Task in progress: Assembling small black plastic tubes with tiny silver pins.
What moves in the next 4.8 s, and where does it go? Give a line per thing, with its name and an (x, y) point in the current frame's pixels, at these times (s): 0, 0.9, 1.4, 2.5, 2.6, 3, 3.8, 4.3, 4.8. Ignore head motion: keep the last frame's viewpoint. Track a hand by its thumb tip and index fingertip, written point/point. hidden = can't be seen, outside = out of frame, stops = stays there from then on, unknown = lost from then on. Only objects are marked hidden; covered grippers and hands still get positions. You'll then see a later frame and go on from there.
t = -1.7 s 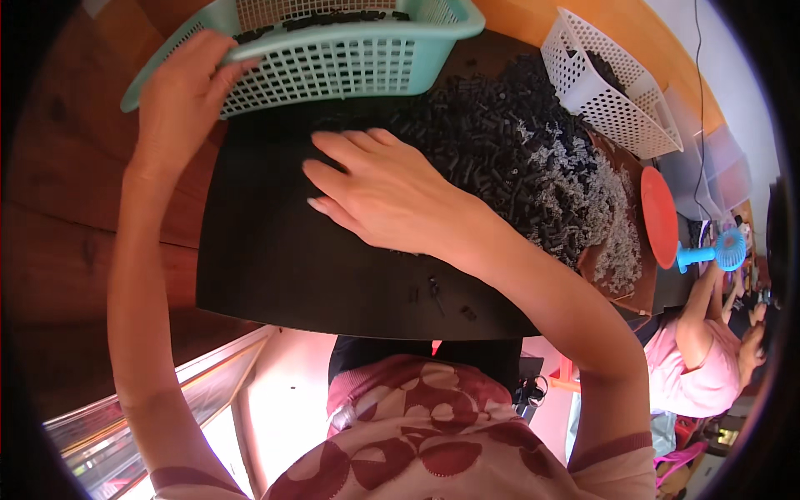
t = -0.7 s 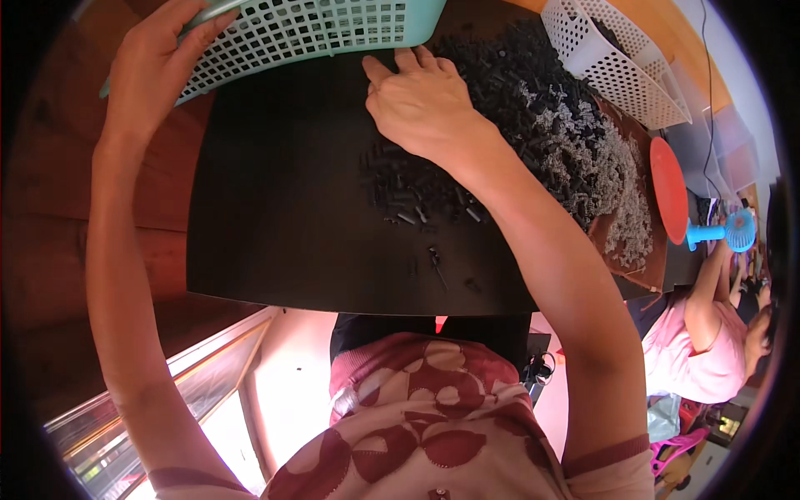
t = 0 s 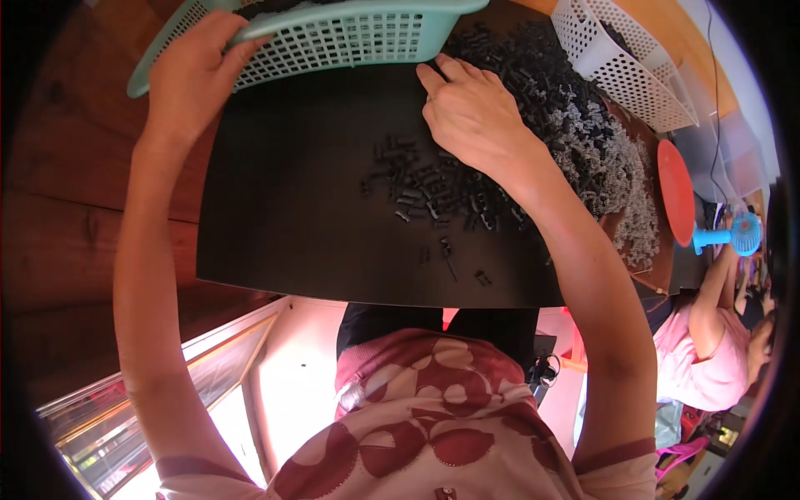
mint green plastic basket: (312, 30) (311, 54) stops
small black plastic tube: hidden hidden hidden (497, 320) (497, 325) (501, 340) (471, 340) (493, 336) (500, 329)
tiny silver spring: hidden hidden hidden hidden hidden hidden (546, 261) (542, 257) (525, 324)
left hand: (253, 39)/(245, 32) (433, 315)/(430, 187) (449, 262)/(446, 168) (467, 304)/(495, 311) (476, 306)/(501, 315) (483, 329)/(501, 338) (458, 335)/(476, 336) (475, 321)/(502, 328) (484, 315)/(501, 327)
right hand: (436, 101)/(430, 69) (494, 115)/(490, 95) (532, 267)/(530, 248) (503, 321)/(501, 309) (504, 330)/(502, 317) (506, 349)/(510, 334) (568, 292)/(569, 277) (556, 273)/(555, 261) (534, 324)/(536, 320)

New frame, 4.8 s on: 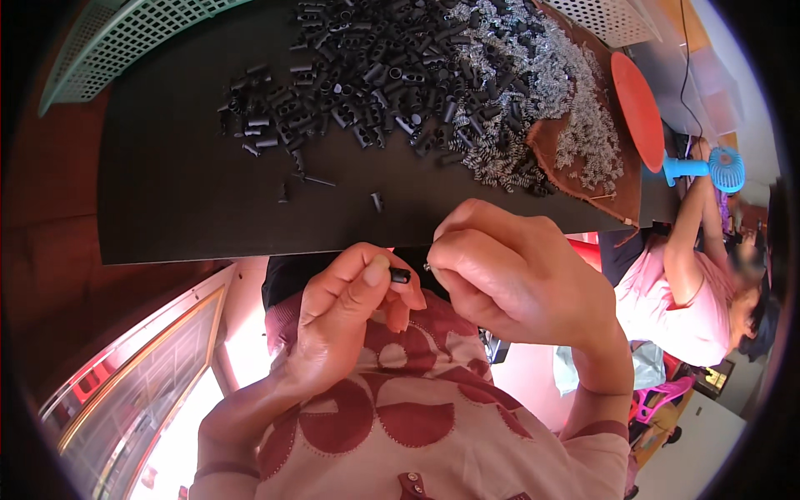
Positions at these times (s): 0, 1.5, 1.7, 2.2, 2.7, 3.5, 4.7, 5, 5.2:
small black plastic tube: (398, 275) (356, 297) (353, 281) (419, 219) (428, 221) (446, 234) (442, 251) stops
small black plastic plunger: (376, 203) (373, 191) (397, 201) (468, 231) (459, 223) (467, 237) (459, 257) (464, 259) (469, 258)
left hand: (368, 257)/(404, 272) (327, 273)/(367, 302) (317, 256)/(360, 294) (385, 189)/(430, 221) (398, 191)/(437, 224) (424, 208)/(448, 235) (415, 231)/(439, 242) stops
right hand: (449, 266)/(444, 261) (390, 197)/(388, 185) (421, 212)/(414, 200) (478, 238)/(480, 224) (471, 236)/(474, 228) (476, 244)/(482, 243) (464, 271)/(469, 263) (462, 272)/(464, 255) (474, 263)/(478, 252)

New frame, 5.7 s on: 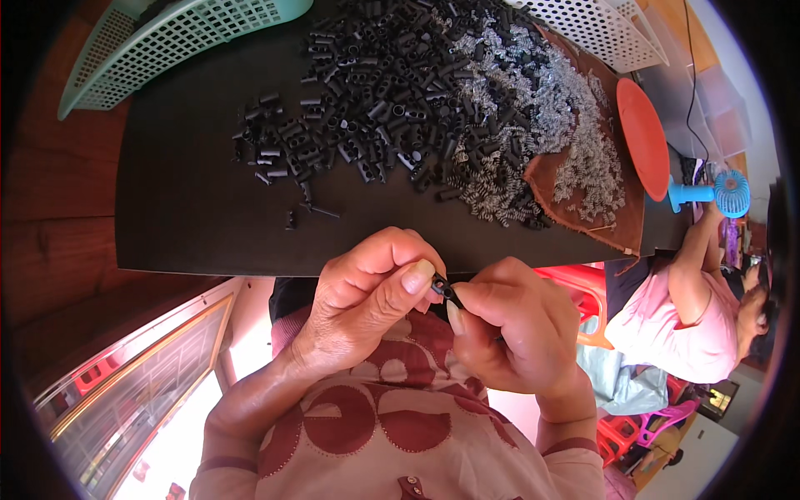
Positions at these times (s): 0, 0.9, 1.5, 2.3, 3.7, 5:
small black plastic tube: (439, 285) (439, 292) (436, 292) (436, 336) (654, 140) (654, 140)
small black plastic plunger: (452, 297) (450, 303) (444, 303) (434, 353) hidden hidden
left hand: (419, 271)/(435, 278) (430, 278)/(439, 286) (420, 273)/(436, 281) (425, 307)/(420, 332) (436, 295)/(429, 325) (445, 234)/(462, 252)
right hand: (459, 296)/(457, 290) (467, 304)/(458, 296) (445, 303)/(449, 293) (430, 342)/(440, 311) (560, 247)/(567, 234) (475, 264)/(486, 241)

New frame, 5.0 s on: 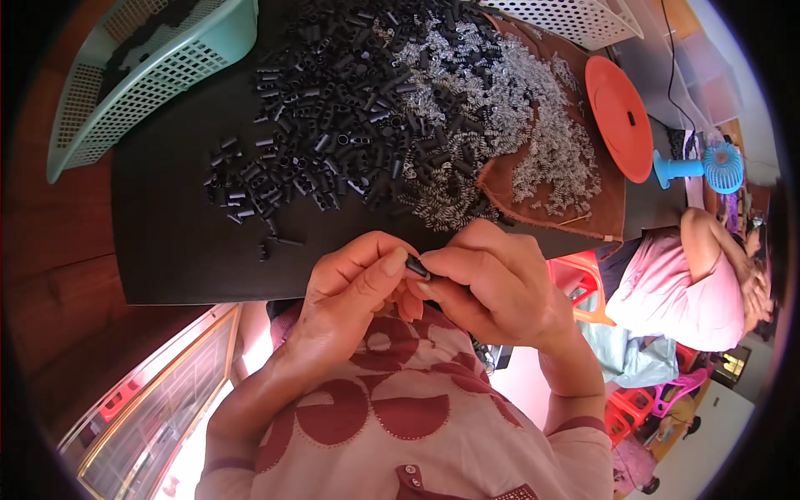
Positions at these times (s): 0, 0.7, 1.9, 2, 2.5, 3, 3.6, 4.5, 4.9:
small black plastic tube: (416, 266) (422, 279) (415, 285) (405, 276) (414, 305) (429, 329) (426, 289) (430, 278) (430, 276)
left hand: (394, 254)/(416, 266) (403, 265)/(423, 265) (393, 269)/(416, 274) (389, 265)/(415, 271) (399, 276)/(415, 296) (420, 302)/(431, 332) (421, 280)/(427, 295) (419, 269)/(428, 281) (420, 265)/(429, 280)
right hand: (427, 277)/(429, 260) (414, 294)/(411, 252) (449, 283)/(453, 262) (503, 248)/(506, 231) (542, 249)/(548, 235) (431, 345)/(448, 318) (560, 215)/(559, 207) (563, 169)/(562, 157) (560, 163)/(564, 158)

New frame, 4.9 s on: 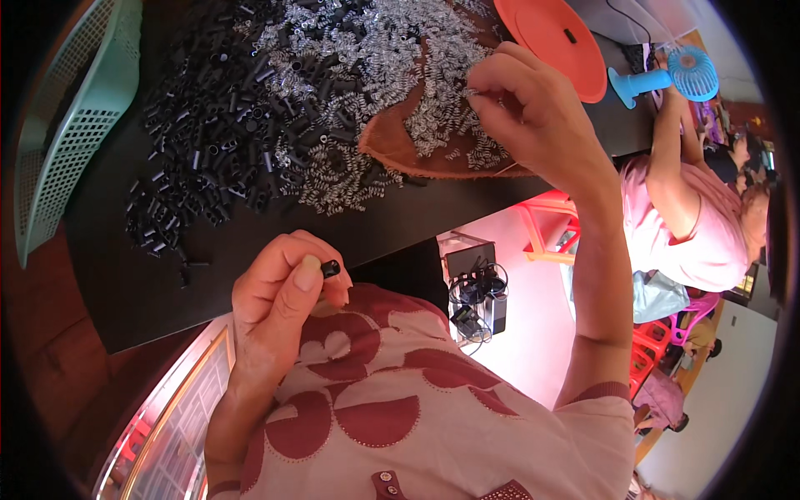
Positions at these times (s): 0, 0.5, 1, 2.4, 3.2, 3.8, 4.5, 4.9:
small black plastic tube: (329, 269) (327, 270) (289, 238) (294, 278) (258, 296) (257, 299) (256, 287) (267, 297)
tiny silver spring: (469, 92) (431, 89) hidden hidden hidden hidden hidden hidden
left hand: (307, 260)/(333, 273) (298, 257)/(330, 268) (250, 225)/(307, 240) (266, 266)/(302, 283) (230, 289)/(269, 291) (233, 292)/(266, 295) (227, 279)/(267, 283) (358, 310)/(374, 293)
right hand: (480, 97)/(483, 89) (445, 102)/(454, 97) (367, 157)/(378, 154) (304, 290)/(295, 267) (270, 148)/(241, 142) (274, 155)/(257, 151) (279, 162)/(272, 158) (275, 158)/(265, 152)

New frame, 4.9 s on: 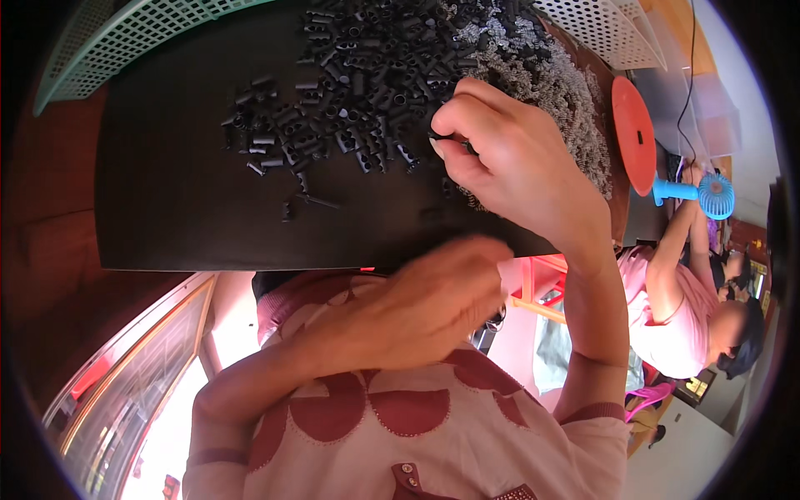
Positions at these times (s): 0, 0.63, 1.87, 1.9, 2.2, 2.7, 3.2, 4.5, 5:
small black plastic tube: (427, 262) (444, 283) (417, 265) (419, 266) (423, 269) (399, 244) (415, 232) (435, 261) (432, 291)
small black plastic plunger: hidden hidden hidden hidden (386, 158) (426, 164) (444, 230) (447, 271) (431, 303)
left hand: (488, 296)/(493, 286) (434, 266)/(453, 267) (400, 241)/(432, 249) (402, 242)/(434, 246) (411, 250)/(440, 247) (373, 222)/(424, 231) (384, 206)/(420, 235) (418, 239)/(427, 263) (421, 256)/(420, 281)
right hand: (453, 139)/(459, 131) (483, 155)/(478, 144) (417, 149)/(396, 130) (415, 157)/(393, 139) (403, 168)/(397, 151) (432, 174)/(440, 164) (456, 243)/(454, 225) (442, 282)/(446, 259) (414, 299)/(418, 257)

